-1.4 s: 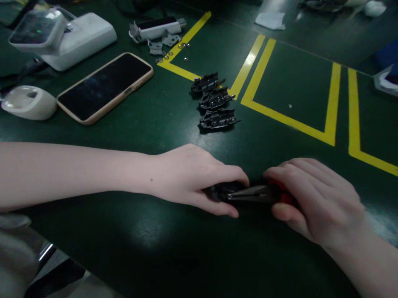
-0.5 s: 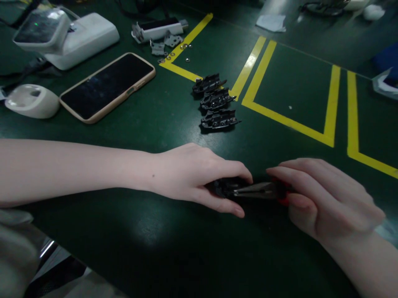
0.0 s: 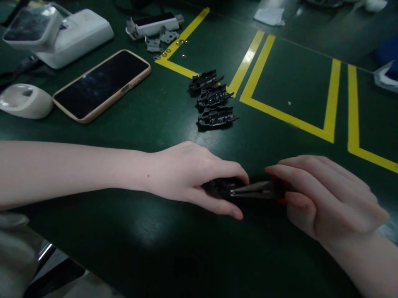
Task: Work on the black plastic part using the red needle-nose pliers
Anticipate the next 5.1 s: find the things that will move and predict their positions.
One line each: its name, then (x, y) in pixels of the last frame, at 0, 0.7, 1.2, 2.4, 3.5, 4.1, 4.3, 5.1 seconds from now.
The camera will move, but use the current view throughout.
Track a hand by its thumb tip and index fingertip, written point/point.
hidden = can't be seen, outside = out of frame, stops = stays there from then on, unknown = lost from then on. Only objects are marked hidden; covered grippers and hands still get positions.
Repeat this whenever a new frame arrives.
red needle-nose pliers: (279, 190) (272, 194) (279, 192) (277, 190) (282, 154) (283, 157) (281, 158) hidden
black plastic part: (224, 188) (220, 194) (222, 193) (222, 190) (220, 172) (223, 172) (223, 173) (224, 179)
left hand: (236, 219)/(243, 188) (231, 221)/(239, 190) (233, 222)/(240, 191) (233, 217)/(241, 187) (228, 201)/(238, 143) (227, 185)/(243, 135) (226, 185)/(241, 137) (231, 152)/(232, 126)
right hand: (283, 199)/(267, 177) (273, 200)/(264, 179) (278, 194)/(266, 180) (276, 186)/(265, 177) (286, 152)/(281, 148) (296, 148)/(290, 147) (297, 145)/(290, 147) unknown

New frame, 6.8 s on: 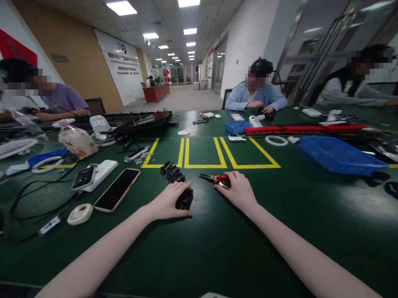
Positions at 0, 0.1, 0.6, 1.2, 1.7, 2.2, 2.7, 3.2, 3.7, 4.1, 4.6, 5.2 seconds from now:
red needle-nose pliers: (218, 180) (216, 180) (225, 175) (218, 197) (218, 204) (214, 210) (214, 212) (211, 210) stops
black plastic part: (185, 199) (185, 199) (183, 201) (181, 211) (182, 210) (181, 213) (180, 209) (179, 207) (180, 202) stops
left hand: (192, 215)/(194, 181) (191, 216)/(193, 181) (191, 217)/(194, 190) (187, 238)/(191, 194) (190, 238)/(187, 189) (192, 236)/(188, 199) (193, 233)/(183, 193) (192, 227)/(184, 192) (193, 219)/(184, 188) (189, 220)/(186, 191) (191, 220)/(186, 189) (188, 221)/(187, 194)
right hand: (220, 181)/(223, 173) (216, 183)/(222, 175) (229, 175)/(221, 176) (215, 199)/(212, 188) (215, 205)/(210, 190) (212, 210)/(205, 198) (212, 212)/(206, 200) stops

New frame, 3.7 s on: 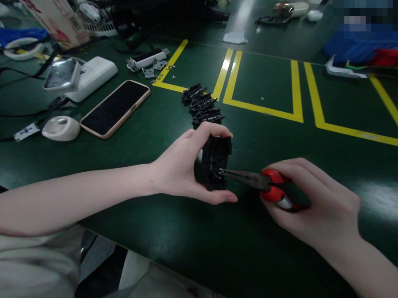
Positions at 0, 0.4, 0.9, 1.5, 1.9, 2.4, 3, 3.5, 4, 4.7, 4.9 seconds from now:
black plastic part: (215, 163) (215, 165) (212, 161) (212, 165) (213, 163) (212, 153) (212, 161) (212, 162) (212, 163) (212, 161) (212, 159)
left hand: (236, 202)/(232, 140) (230, 205)/(233, 147) (231, 202)/(233, 142) (226, 205)/(231, 153) (228, 203)/(234, 145) (221, 160)/(241, 142) (222, 175)/(241, 166) (225, 178)/(237, 171) (224, 177)/(237, 172) (227, 172)/(235, 171) (231, 163)/(234, 173)
right hand: (262, 187)/(264, 175) (266, 188)/(266, 176) (264, 188)/(262, 175) (264, 189)/(262, 176) (263, 189)/(261, 176) (261, 185)/(261, 173) (254, 189)/(259, 175) stops

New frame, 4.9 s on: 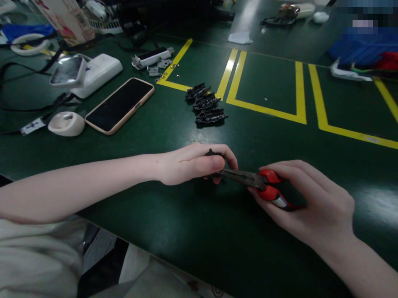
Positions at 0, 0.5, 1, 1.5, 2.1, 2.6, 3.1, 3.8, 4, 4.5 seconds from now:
red needle-nose pliers: (265, 183) (261, 183) (260, 190) (264, 182) (263, 183) (263, 183) (264, 183) (264, 184) (264, 183) (260, 187)
black plastic part: (215, 156) (214, 157) (213, 167) (213, 158) stops
left hand: (235, 160)/(236, 172) (235, 165)/(230, 174) (232, 151)/(230, 171) (238, 164)/(229, 176) (237, 167)/(229, 176) (237, 165)/(229, 175) (237, 160)/(230, 175) (237, 168)/(231, 175) stops

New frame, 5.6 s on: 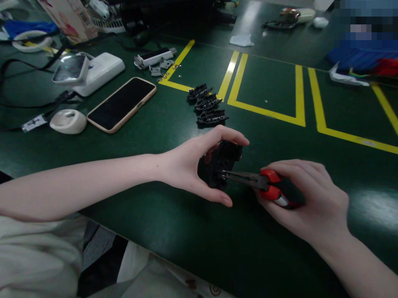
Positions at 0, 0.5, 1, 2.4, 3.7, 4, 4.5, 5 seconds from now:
red needle-nose pliers: (266, 183) (270, 184) (267, 185) (274, 181) (269, 187) (269, 186) stops
left hand: (223, 203)/(253, 148) (226, 206)/(249, 153) (226, 206)/(247, 150) (230, 199)/(246, 140) (233, 211)/(250, 150) (232, 209)/(248, 149) (233, 208)/(248, 149) (234, 207)/(250, 153)
right hand: (262, 185)/(265, 175) (263, 185)/(267, 174) (259, 189)/(264, 178) (267, 180)/(269, 172) (264, 185)/(265, 181) (263, 187)/(265, 183) (263, 185)/(264, 181) (262, 187)/(265, 186)

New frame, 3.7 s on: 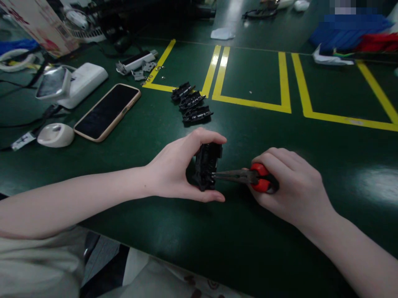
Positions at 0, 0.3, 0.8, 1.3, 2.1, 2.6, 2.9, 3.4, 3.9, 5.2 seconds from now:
red needle-nose pliers: (257, 177) (257, 176) (256, 175) (254, 176) (256, 178) (257, 179) (257, 176) (260, 172) (267, 167) (264, 180)
black plastic part: (207, 166) (207, 166) (206, 164) (206, 167) (206, 168) (205, 168) (205, 167) (206, 164) (212, 181) (219, 181)
left hand: (220, 204)/(227, 143) (219, 203)/(226, 142) (219, 201)/(227, 141) (220, 200)/(229, 145) (216, 204)/(226, 149) (219, 206)/(225, 156) (226, 201)/(223, 158) (221, 200)/(229, 150) (209, 206)/(233, 160) (220, 202)/(232, 175)
right hand: (253, 176)/(253, 172) (252, 178)/(253, 174) (252, 176)/(252, 172) (251, 178)/(253, 176) (251, 178)/(252, 176) (254, 178)/(254, 173) (254, 178)/(254, 173) (253, 174)/(256, 170) (254, 169)/(259, 167) (244, 191)/(250, 167)

